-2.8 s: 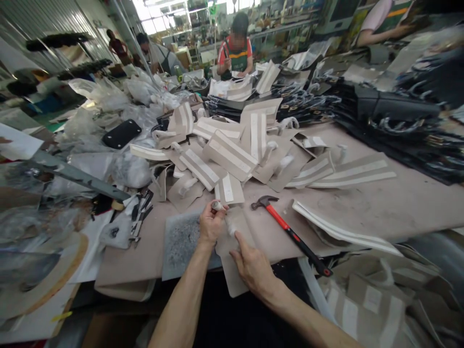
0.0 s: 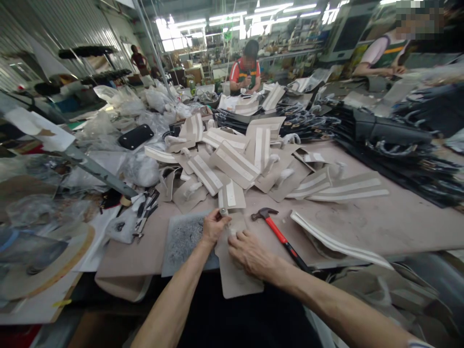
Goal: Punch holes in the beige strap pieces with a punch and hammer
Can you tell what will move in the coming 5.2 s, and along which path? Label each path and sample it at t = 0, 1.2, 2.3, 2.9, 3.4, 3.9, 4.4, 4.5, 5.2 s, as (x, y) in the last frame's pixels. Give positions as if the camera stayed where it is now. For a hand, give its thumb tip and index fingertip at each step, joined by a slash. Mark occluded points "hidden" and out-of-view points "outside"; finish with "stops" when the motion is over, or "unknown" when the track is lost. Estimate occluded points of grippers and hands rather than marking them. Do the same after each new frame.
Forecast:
red and black claw hammer: (283, 239) (285, 240) (281, 228) (287, 237) (288, 246) stops
metal hole punch: (222, 214) (228, 214) (232, 221) (233, 219) (229, 217) (222, 214) (218, 212) (219, 212) (213, 210)
beige strap piece with handle: (337, 243) (337, 243) (337, 243) (337, 243) (337, 243) (337, 243) (334, 242) (335, 244) (243, 252)
left hand: (229, 216)/(226, 214) (236, 216)/(233, 213) (237, 222)/(239, 221) (237, 223)/(239, 221) (233, 220)/(232, 217) (217, 212)/(223, 221) (226, 212)/(223, 210) (226, 212)/(223, 210) (222, 211)/(219, 209)
right hand: (238, 255)/(235, 254) (275, 235)/(281, 231) (265, 221)/(271, 224) (274, 231)/(278, 237) (236, 248)/(234, 243) unknown

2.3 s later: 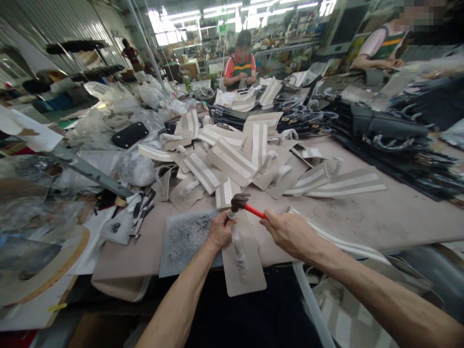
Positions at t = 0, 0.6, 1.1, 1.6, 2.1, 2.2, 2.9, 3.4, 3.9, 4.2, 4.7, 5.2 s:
red and black claw hammer: (279, 224) (285, 232) (286, 241) (286, 241) (286, 241) (286, 241) (286, 241) (286, 241) (286, 241) (284, 238) (291, 255) (280, 205)
metal hole punch: (230, 217) (231, 216) (226, 214) (219, 211) (215, 209) (216, 209) (210, 208) (222, 210) (227, 210) stops
beige strap piece with handle: (339, 244) (339, 244) (339, 244) (339, 244) (332, 236) (332, 238) (241, 249) stops
left hand: (235, 219)/(236, 218) (235, 220)/(237, 218) (231, 217)/(230, 214) (214, 209)/(220, 218) (223, 209)/(220, 207) (223, 209)/(220, 207) (219, 208)/(216, 206) (230, 212)/(228, 208) (232, 214)/(232, 210) (232, 216)/(234, 212) stops
right hand: (263, 217)/(268, 221) (271, 227)/(276, 233) (234, 246)/(232, 240) unknown

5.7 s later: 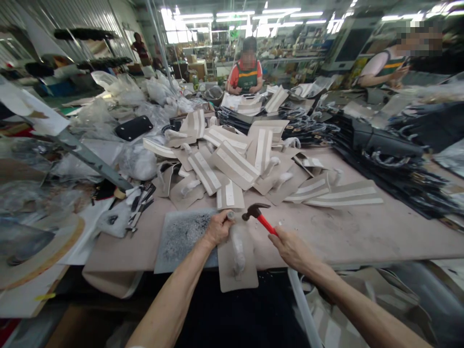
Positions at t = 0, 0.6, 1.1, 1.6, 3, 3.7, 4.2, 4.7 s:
red and black claw hammer: (284, 242) (286, 247) (286, 247) (286, 247) (284, 210) (281, 241) (282, 244) (284, 248)
metal hole punch: (230, 217) (214, 205) (225, 210) (226, 212) (230, 216) (230, 218) (220, 216) (222, 216)
beige strap piece with handle: (237, 253) (233, 258) (237, 256) (237, 253) (241, 254) (241, 254) (171, 297) outside
left hand: (233, 220)/(236, 217) (225, 206)/(222, 205) (234, 214)/(232, 211) (233, 216)/(231, 212) (235, 221)/(237, 220) (235, 222)/(237, 220) (225, 217)/(224, 214) (227, 218)/(226, 216)
right hand: (272, 235)/(274, 240) (235, 251)/(235, 249) (235, 229)/(237, 224) (236, 231)/(237, 226) (269, 209)/(271, 215) (267, 233)/(270, 230) unknown

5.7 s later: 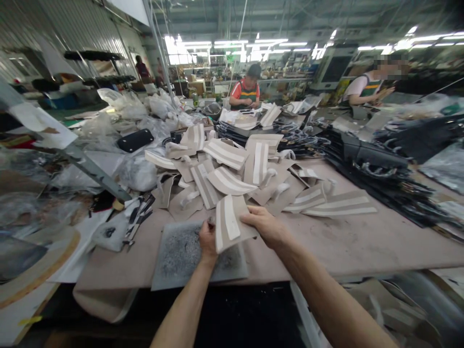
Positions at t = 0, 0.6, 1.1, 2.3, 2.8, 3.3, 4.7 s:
red and black claw hammer: (286, 261) (286, 261) (286, 261) (288, 275) (272, 238) (275, 239) (287, 258)
metal hole punch: (211, 223) (206, 223) (223, 218) (229, 222) (229, 225) (229, 223) (224, 221)
beige strap piece with handle: (233, 222) (239, 261) (239, 263) (237, 263) (237, 263) (237, 263) (242, 276)
left hand: (219, 222)/(217, 223) (213, 221)/(212, 222) (231, 220)/(227, 214) (232, 228)/(234, 226) (232, 228)/(234, 228) (232, 229)/(235, 226) (233, 224)/(230, 222)
right hand: (241, 217)/(242, 219) (237, 254)/(235, 252) (245, 244)/(246, 236) (272, 257)/(275, 258) (257, 229)/(261, 234) (262, 236)/(266, 241) (232, 248)/(239, 238)

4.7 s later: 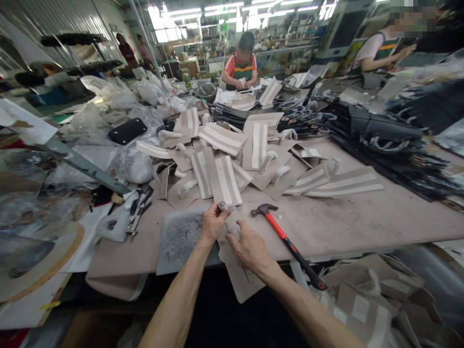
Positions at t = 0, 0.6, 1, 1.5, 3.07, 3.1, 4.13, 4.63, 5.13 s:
red and black claw hammer: (285, 240) (285, 240) (285, 240) (286, 240) (282, 240) (271, 236) stops
metal hole punch: (221, 208) (223, 211) (225, 213) (228, 214) (227, 216) (228, 216) (211, 212) stops
beige strap piece with handle: (226, 180) (226, 180) (226, 180) (226, 180) (226, 180) (226, 180) (226, 180) (222, 182) (216, 183)
left hand: (230, 210)/(228, 208) (231, 215)/(229, 212) (231, 216)/(230, 213) (231, 219)/(233, 218) (231, 222)/(233, 220) (231, 222)/(233, 220) (217, 213)/(221, 213) (219, 211)/(218, 210) (219, 210)/(218, 209)
right hand: (231, 233)/(237, 223) (226, 240)/(231, 239) (232, 239)/(236, 229) (278, 235)/(282, 235) (252, 230)/(255, 224) (248, 231)/(251, 227) (193, 234)/(195, 232) (226, 181)/(232, 180) (217, 173)/(219, 175)

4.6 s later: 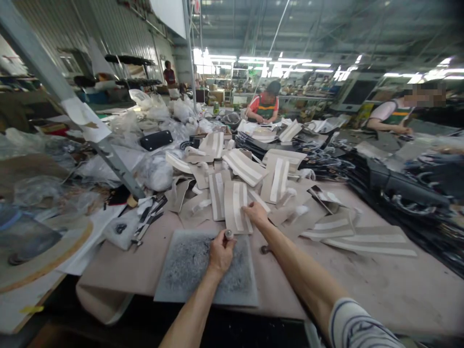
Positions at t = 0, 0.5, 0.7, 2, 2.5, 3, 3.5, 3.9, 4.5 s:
red and black claw hammer: (279, 266) (279, 266) (279, 266) (300, 284) (308, 316) (301, 253) (297, 266) (303, 283) (303, 283)
metal hole punch: (228, 236) (227, 235) (221, 236) (236, 234) (240, 236) (243, 239) (242, 238) (241, 239) (224, 213)
beige strap piece with handle: (237, 207) (233, 207) (244, 198) (246, 285) (246, 285) (246, 285) (246, 285) (246, 285) (251, 285)
left hand: (234, 239)/(233, 237) (235, 238)/(232, 236) (231, 236)/(228, 236) (245, 238)/(240, 233) (246, 242)/(246, 240) (246, 244)/(248, 243) (246, 245)/(248, 244) (246, 245)/(248, 242) (237, 216)/(232, 214)
right hand: (243, 207)/(249, 208) (239, 198)/(240, 200) (257, 206)/(253, 204) (290, 276)/(284, 264) (286, 279)/(286, 283) (280, 242)/(284, 247) (282, 258)/(286, 264) (271, 267)/(261, 253) (260, 267)/(258, 263)

